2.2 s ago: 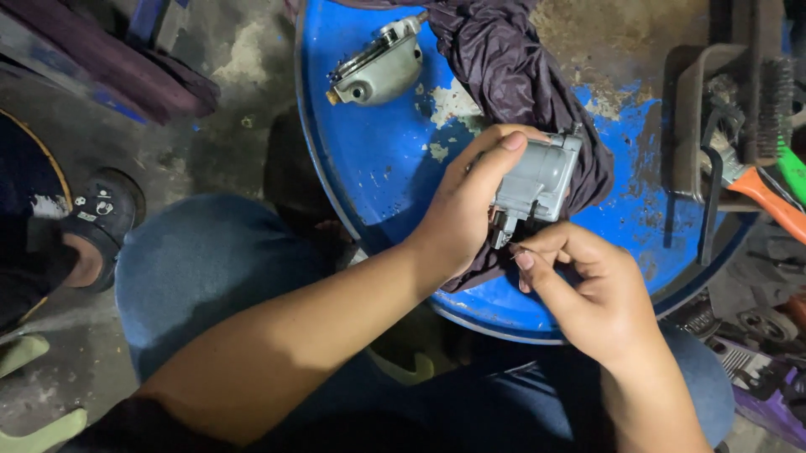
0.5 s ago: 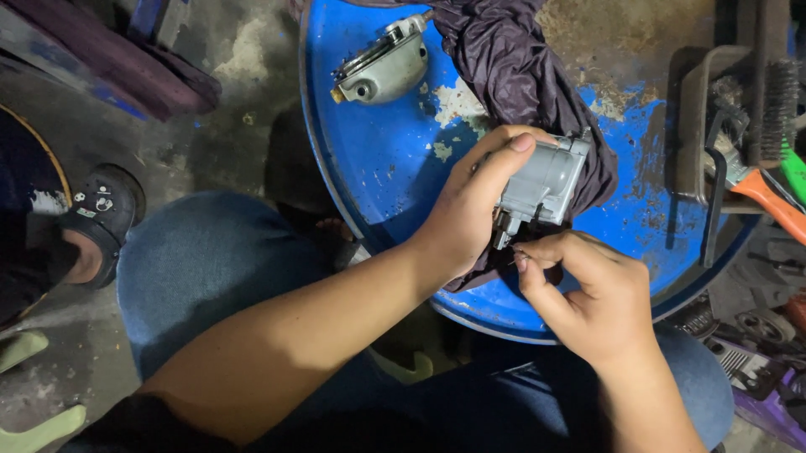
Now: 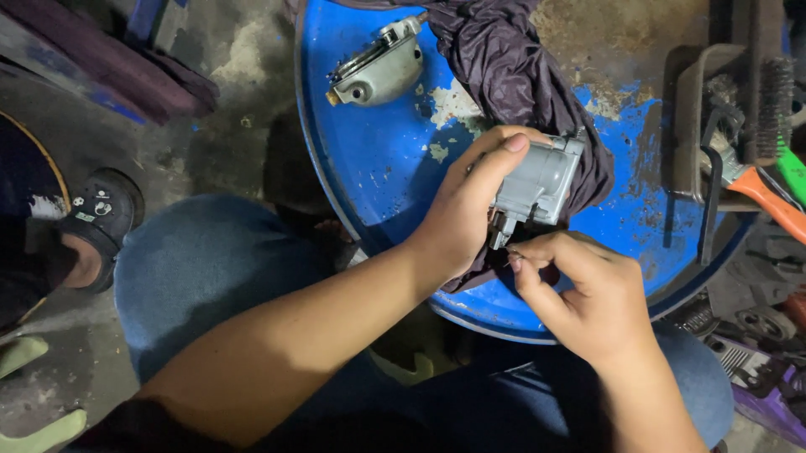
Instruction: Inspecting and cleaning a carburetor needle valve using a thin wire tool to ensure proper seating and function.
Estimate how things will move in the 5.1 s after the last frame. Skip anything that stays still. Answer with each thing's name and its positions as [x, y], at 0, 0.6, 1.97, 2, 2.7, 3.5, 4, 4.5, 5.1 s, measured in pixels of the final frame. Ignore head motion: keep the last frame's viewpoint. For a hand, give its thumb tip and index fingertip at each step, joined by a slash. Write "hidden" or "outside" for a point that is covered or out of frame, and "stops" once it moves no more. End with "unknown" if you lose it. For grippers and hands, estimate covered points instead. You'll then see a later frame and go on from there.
grey metal carburetor body: [535, 182] [526, 172] [537, 187] [536, 185] [526, 173] [528, 182] [523, 170] [504, 160] [528, 181]
thin wire tool: [508, 253] hidden [498, 252] [498, 251] [503, 238] [495, 244] [507, 236] [500, 240] [496, 244]
left hand: [520, 141]/[542, 154] [506, 126]/[536, 135] [518, 149]/[546, 155] [517, 149]/[546, 153] [510, 138]/[537, 131] [516, 149]/[537, 138] [494, 134]/[526, 129] [479, 123]/[511, 117] [515, 152]/[536, 140]
right hand: [518, 262]/[519, 264] [573, 239]/[584, 235] [510, 253]/[506, 254] [510, 253]/[506, 254] [516, 244]/[510, 237] [503, 248]/[501, 253] [521, 240]/[516, 238] [512, 246]/[510, 243] [502, 247]/[502, 246]

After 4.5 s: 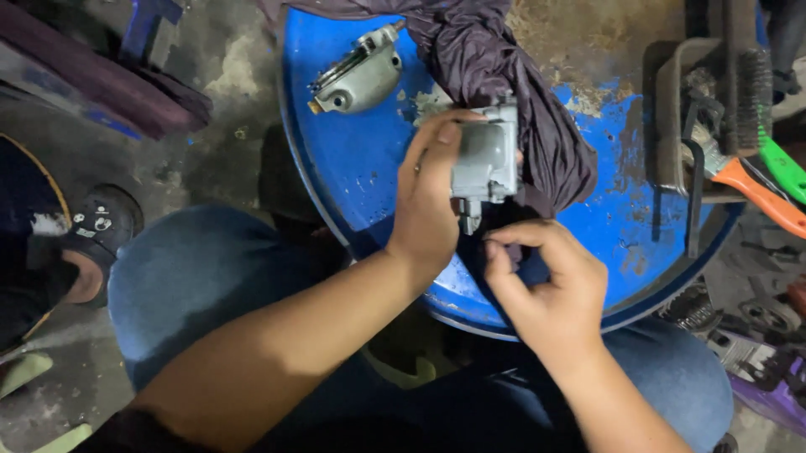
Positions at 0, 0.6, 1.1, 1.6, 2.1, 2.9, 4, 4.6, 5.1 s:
grey metal carburetor body: [484, 160] [506, 179] [491, 171] [492, 168] [494, 168] [498, 171] stops
left hand: [456, 124]/[489, 117] [492, 151]/[512, 138] [466, 137]/[495, 130] [463, 132]/[495, 125] [464, 134]/[497, 128] [481, 136]/[524, 135] [483, 131]/[525, 148] [485, 134]/[521, 134] [474, 137]/[508, 136]
right hand: [498, 244]/[495, 241] [487, 245]/[487, 244] [477, 236]/[475, 243] [495, 227]/[490, 229] [495, 234]/[490, 230] [487, 239]/[484, 238] [483, 245]/[480, 249] [504, 226]/[503, 225] [506, 240]/[501, 241]

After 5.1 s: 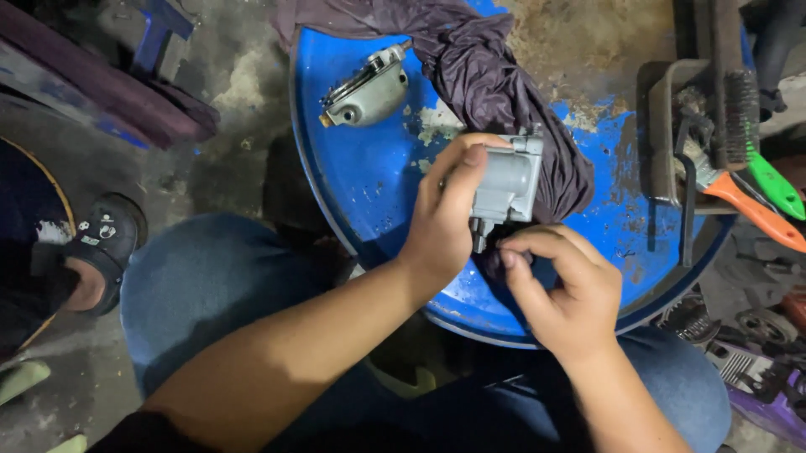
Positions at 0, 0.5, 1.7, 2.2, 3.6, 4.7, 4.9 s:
grey metal carburetor body: [506, 182] [494, 172] [491, 171] [507, 183] [509, 185] [510, 187] [516, 193]
thin wire tool: [497, 248] [491, 247] [481, 253] [503, 234] [519, 247] [494, 240] [496, 243]
left hand: [481, 147]/[513, 147] [480, 137]/[520, 138] [457, 138]/[491, 133] [476, 155]/[505, 151] [474, 159]/[508, 155] [475, 161]/[509, 159] [488, 172]/[520, 165]
right hand: [511, 247]/[506, 247] [501, 248]/[496, 247] [489, 255]/[486, 254] [510, 245]/[515, 230] [522, 253]/[530, 251] [498, 252]/[498, 237] [498, 251]/[497, 254]

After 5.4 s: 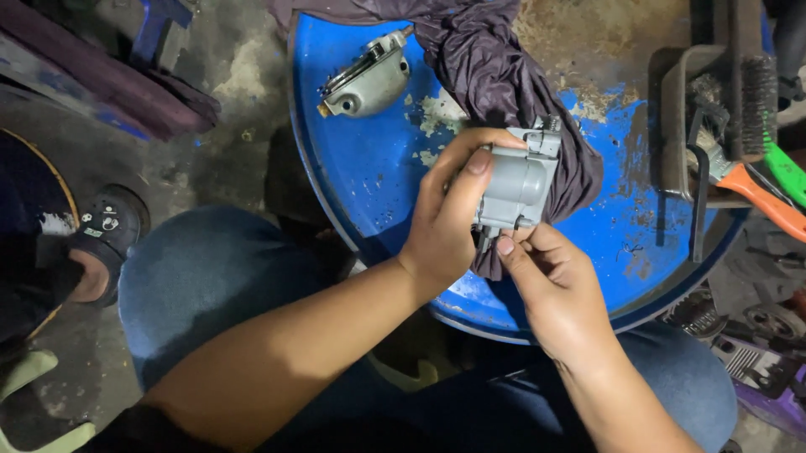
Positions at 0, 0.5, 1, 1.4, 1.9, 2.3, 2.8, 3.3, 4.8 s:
grey metal carburetor body: [516, 184] [518, 185] [519, 187] [511, 182] [510, 180] [514, 185] [494, 168] [495, 166] [504, 177]
thin wire tool: [502, 235] [501, 236] [507, 234] [493, 238] [504, 230] [496, 240] [490, 237] [499, 243] [539, 271]
left hand: [485, 156]/[518, 156] [489, 161]/[519, 155] [486, 159]/[519, 154] [473, 155]/[510, 157] [472, 150]/[510, 149] [475, 159]/[512, 157] [454, 135]/[494, 135] [456, 142]/[492, 135] [471, 134]/[511, 141]
right hand: [504, 240]/[498, 249] [504, 240]/[496, 240] [501, 240]/[500, 247] [494, 247]/[492, 244] [504, 241]/[503, 228] [498, 243]/[496, 260] [495, 248]/[495, 234] [500, 247]/[503, 238] [544, 274]/[549, 283]

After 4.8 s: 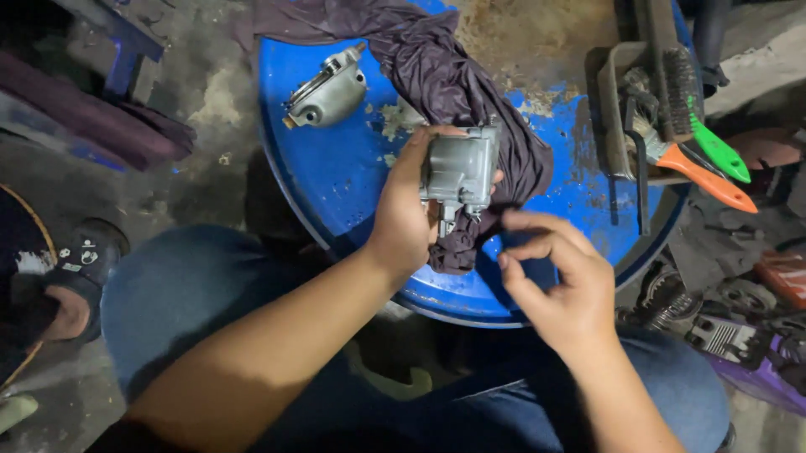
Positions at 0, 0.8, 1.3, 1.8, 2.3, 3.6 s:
thin wire tool: [501, 254] [477, 235] [470, 257] [474, 240] [465, 243] [464, 237]
left hand: [425, 132]/[462, 137] [436, 130]/[476, 140] [438, 132]/[476, 142] [439, 132]/[470, 138] [438, 133]/[472, 139] [444, 134]/[479, 145]
right hand: [506, 256]/[511, 264] [489, 246]/[480, 228] [480, 261]/[470, 254] [491, 247]/[478, 238] [474, 255]/[471, 237] [475, 246]/[471, 239]

